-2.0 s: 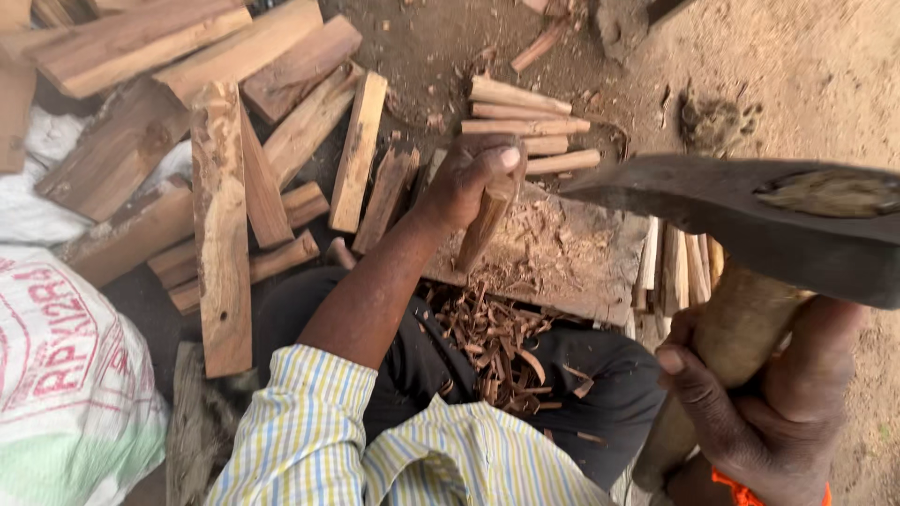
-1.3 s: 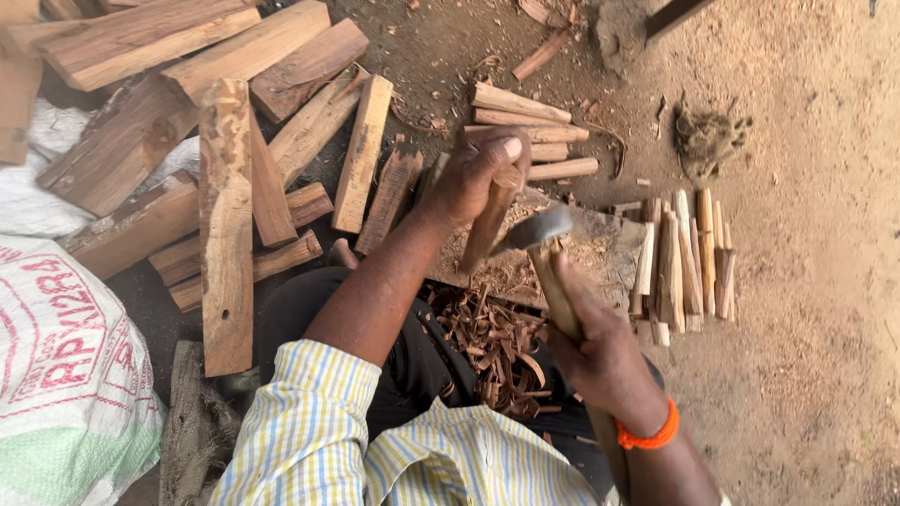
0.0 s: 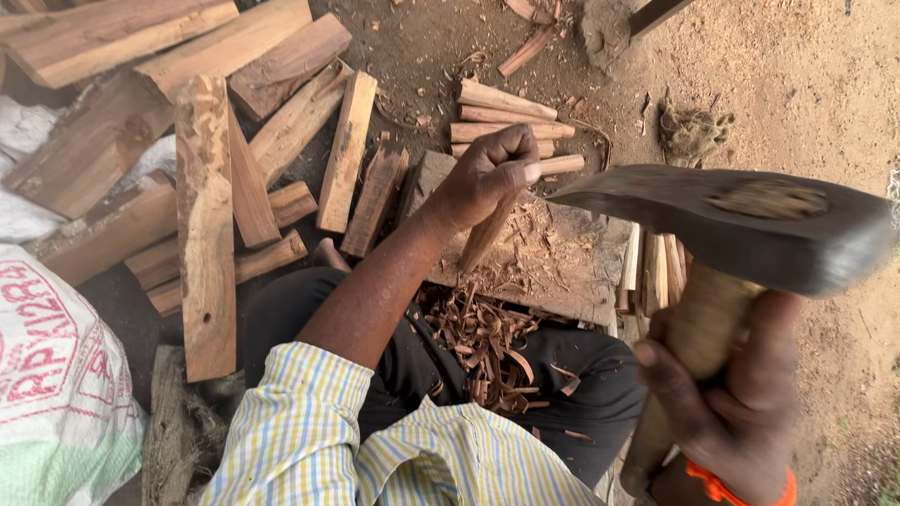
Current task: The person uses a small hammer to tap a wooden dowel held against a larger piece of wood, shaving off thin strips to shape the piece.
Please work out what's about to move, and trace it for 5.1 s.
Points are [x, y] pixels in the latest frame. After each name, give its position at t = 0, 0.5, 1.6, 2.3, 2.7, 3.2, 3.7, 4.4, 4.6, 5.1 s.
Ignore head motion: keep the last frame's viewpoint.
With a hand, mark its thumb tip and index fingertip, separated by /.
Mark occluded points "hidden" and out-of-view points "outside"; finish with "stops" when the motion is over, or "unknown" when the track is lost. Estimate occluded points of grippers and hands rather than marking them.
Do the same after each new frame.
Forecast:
small adze hammer with wooden handle: [706, 323] [705, 329] [543, 309] [550, 321] [591, 331] [595, 327] [570, 325] [551, 323] [549, 322] [538, 323]
reddish-brown wooden dowel: [491, 222] [491, 223] [471, 175] [432, 274] [439, 271] [440, 270] [461, 303] [415, 261] [400, 252] [399, 244]
left hand: [533, 170]/[518, 173] [520, 177]/[513, 188] [491, 183]/[482, 182] [435, 267]/[444, 259] [436, 259]/[444, 265] [433, 255]/[466, 273] [474, 314]/[456, 297] [428, 268]/[421, 265] [409, 259]/[404, 254] [417, 259]/[406, 250]
right hand: [630, 349]/[720, 267] [630, 356]/[725, 277] [520, 311]/[558, 242] [537, 319]/[546, 285] [582, 334]/[580, 271] [583, 333]/[582, 269] [555, 325]/[561, 275] [549, 312]/[551, 254] [547, 315]/[550, 256] [539, 316]/[539, 260]

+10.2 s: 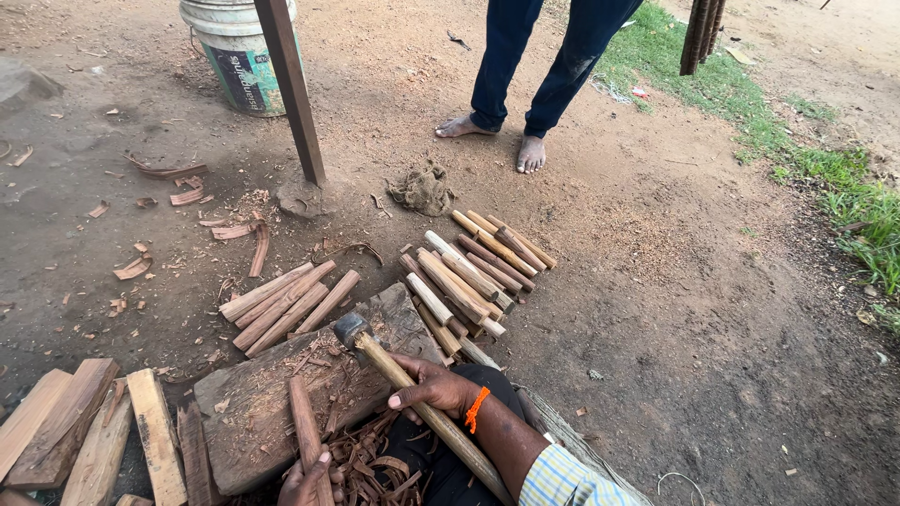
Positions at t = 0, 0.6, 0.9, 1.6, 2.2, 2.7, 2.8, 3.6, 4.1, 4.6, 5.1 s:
small adze hammer with wooden handle: [412, 391] [413, 394] [411, 390] [408, 384] [411, 379] [373, 430] [374, 426] [415, 483] stops
reddish-brown wooden dowel: [308, 446] [314, 452] [313, 450] [309, 423] [291, 425] [277, 446] [283, 441] [263, 476] [390, 491] [488, 378] [462, 400]
left hand: [326, 454]/[326, 449] [328, 456]/[331, 450] [326, 451]/[332, 451] [332, 409]/[331, 409] [311, 422]/[310, 421] [291, 444]/[293, 437] [290, 445]/[294, 437] [267, 481]/[278, 458] outside outside outside
right hand: [392, 400]/[382, 358] [393, 403]/[381, 356] [392, 398]/[381, 354] [394, 396]/[382, 357] [385, 397]/[383, 347] [368, 452]/[356, 394] [373, 456]/[360, 398] outside outside/[360, 499] [471, 382]/[451, 382] [445, 413]/[435, 411]

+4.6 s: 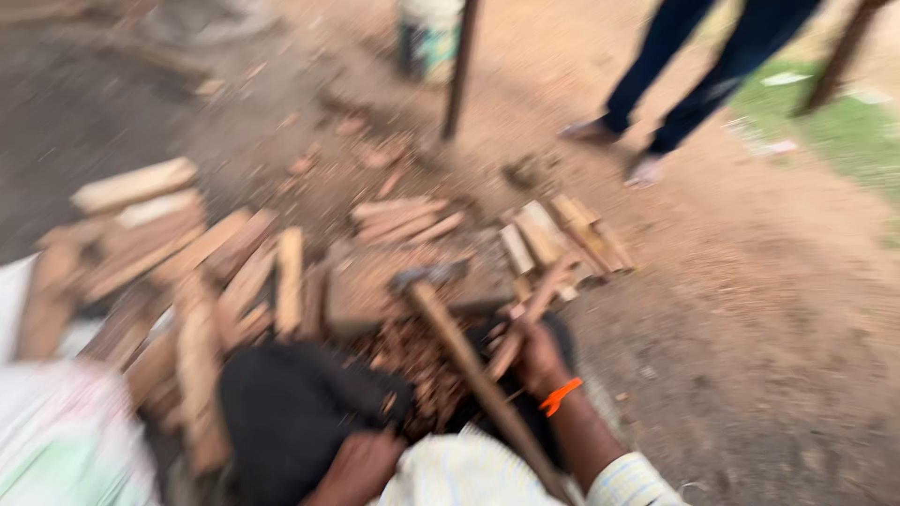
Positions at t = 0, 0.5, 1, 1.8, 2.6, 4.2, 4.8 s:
small adze hammer with wooden handle: [461, 351] [461, 351] [461, 351] [461, 351] [461, 351] [517, 177] [669, 281]
reddish-brown wooden dowel: [532, 315] [508, 325] [512, 321] [519, 318] [511, 280] [615, 350] [615, 350]
left hand: [393, 462]/[389, 461] [381, 447]/[379, 448] [374, 448]/[372, 448] [460, 423]/[450, 386] [432, 376]/[439, 364] [418, 265]/[399, 215] [314, 387]/[305, 375]
right hand: [518, 312]/[501, 312] [492, 325]/[483, 328] [496, 324]/[487, 323] [510, 336]/[504, 324] [509, 304]/[526, 269] [715, 193]/[745, 181] [823, 318]/[828, 326]

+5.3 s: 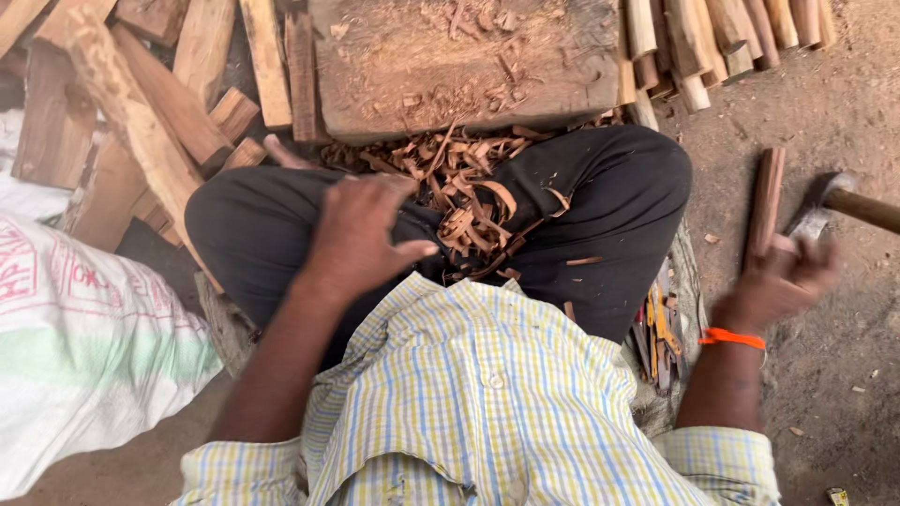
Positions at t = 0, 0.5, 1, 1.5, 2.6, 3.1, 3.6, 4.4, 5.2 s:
bunch of curly wood shavings: [457, 190] [451, 175] [475, 180] [446, 136] [487, 149] [480, 146] stops
left hand: [430, 256]/[404, 185] [449, 254]/[460, 178] [459, 224]/[438, 141] [450, 212]/[457, 202] [468, 174]/[427, 172] [467, 170]/[432, 149] [470, 167]/[447, 150] [478, 169]/[448, 142] [477, 160]/[450, 118]
right hand: [802, 244]/[840, 239] [520, 233]/[493, 166] [525, 195]/[527, 132] [482, 221]/[474, 204] [523, 156]/[548, 144] [518, 167]/[530, 142] [512, 167]/[516, 138] [503, 170]/[511, 158] [502, 177]/[520, 162]

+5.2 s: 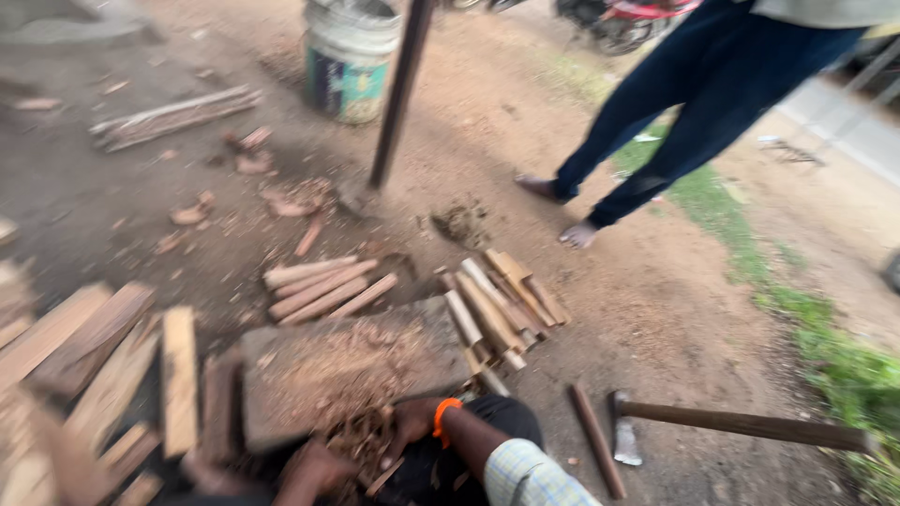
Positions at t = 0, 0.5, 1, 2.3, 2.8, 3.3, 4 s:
bunch of curly wood shavings: [360, 439] [362, 430] [361, 422] hidden [316, 203] stops
left hand: [361, 455]/[330, 422] [370, 467]/[325, 437] [371, 462]/[345, 445] [331, 468]/[313, 470] [340, 435]/[335, 430] [342, 433]/[334, 423] [382, 413]/[354, 366]
right hand: [388, 464]/[400, 446] [397, 463]/[386, 430] [390, 463]/[375, 428] [388, 422]/[399, 414] [370, 432]/[371, 428] [350, 443]/[345, 426] [425, 408]/[422, 366]

